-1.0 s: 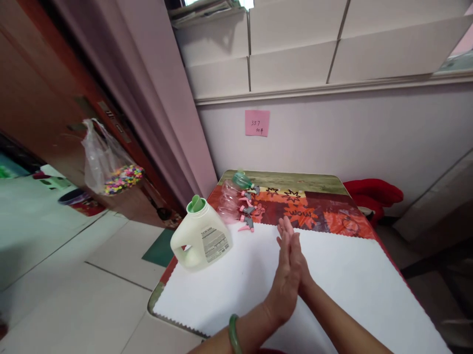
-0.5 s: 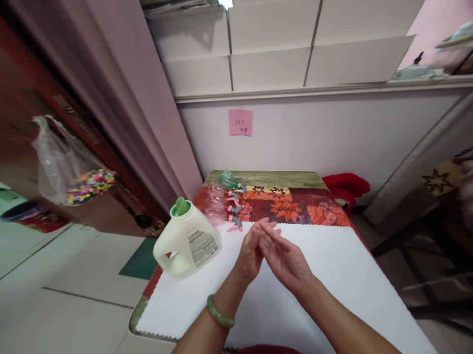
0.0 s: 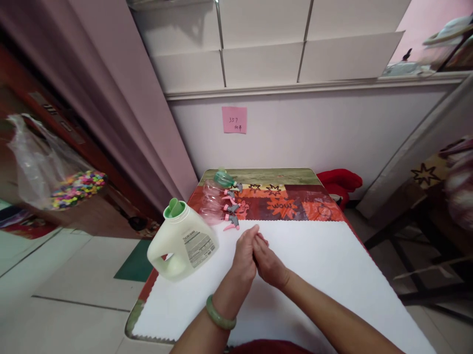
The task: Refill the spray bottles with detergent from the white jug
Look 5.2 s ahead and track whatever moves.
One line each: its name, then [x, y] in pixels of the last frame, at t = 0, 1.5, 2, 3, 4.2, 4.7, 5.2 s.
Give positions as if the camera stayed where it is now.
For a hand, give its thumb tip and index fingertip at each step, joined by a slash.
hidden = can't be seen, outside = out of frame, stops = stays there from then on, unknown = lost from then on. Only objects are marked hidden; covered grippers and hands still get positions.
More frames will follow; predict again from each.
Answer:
pink translucent spray bottle: [212, 211] [212, 211] [212, 211] [219, 217] [263, 241] [274, 275] [264, 285]
pink and grey trigger spray head: [233, 221] [233, 221] [233, 221] [237, 208] [287, 223] [305, 219] [304, 216]
left hand: [256, 226]/[257, 237] [255, 169]/[267, 200] [263, 251]/[261, 245] [258, 259]/[255, 244] [271, 251]/[251, 226] [251, 244]/[276, 255] [269, 282]/[277, 263]

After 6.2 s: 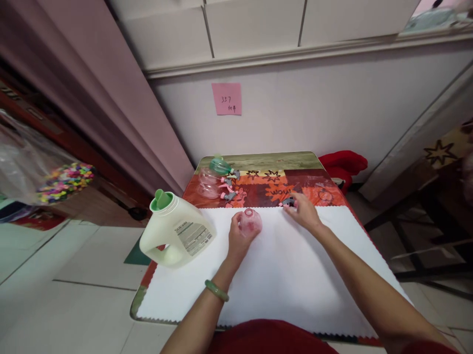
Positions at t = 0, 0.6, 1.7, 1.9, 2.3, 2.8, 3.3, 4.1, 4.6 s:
white detergent jug: [177, 232] [177, 232] [203, 240] [207, 238] [197, 240] [194, 236] [193, 228] [192, 223] [192, 220]
pink translucent spray bottle: [250, 223] [266, 215] stops
left hand: [258, 229]/[244, 215] [235, 248]/[218, 231] [180, 236]/[176, 239] [187, 236]/[184, 237] [159, 260]/[136, 248] [180, 252]/[176, 240] [182, 241]/[172, 228] [183, 235]/[171, 222] [186, 233]/[172, 221]
right hand: [285, 210]/[287, 197] [260, 224]/[273, 202] [223, 247]/[222, 217] [224, 238]/[226, 217] [225, 233]/[229, 214] [227, 229]/[229, 213] [231, 224]/[229, 213] [235, 221]/[230, 211] [237, 218]/[231, 209]

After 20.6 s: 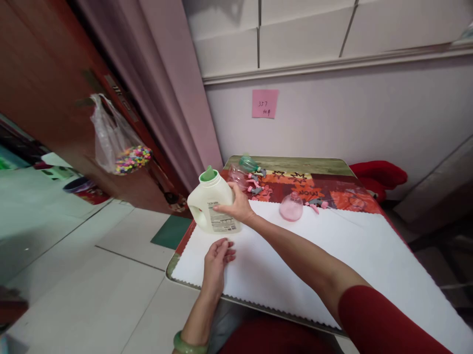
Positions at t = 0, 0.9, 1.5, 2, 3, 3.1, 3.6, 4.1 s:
pink translucent spray bottle: [291, 207] [290, 204] [287, 213] [278, 220] [277, 222] stops
pink and grey trigger spray head: [316, 204] [314, 200] [350, 146] [324, 156] [297, 195] [299, 195] [302, 194] [304, 197]
left hand: [228, 240]/[227, 240] [304, 217]/[283, 198] [294, 222]/[281, 208] [274, 225]/[275, 215] [263, 218]/[277, 217] [263, 218]/[278, 218] [257, 218]/[287, 226] [258, 216]/[288, 232]
right hand: [212, 209]/[223, 186] [315, 200]/[319, 202] [341, 150]/[338, 155] [315, 163]/[312, 163] [289, 199]/[286, 200] [291, 200]/[286, 201] stops

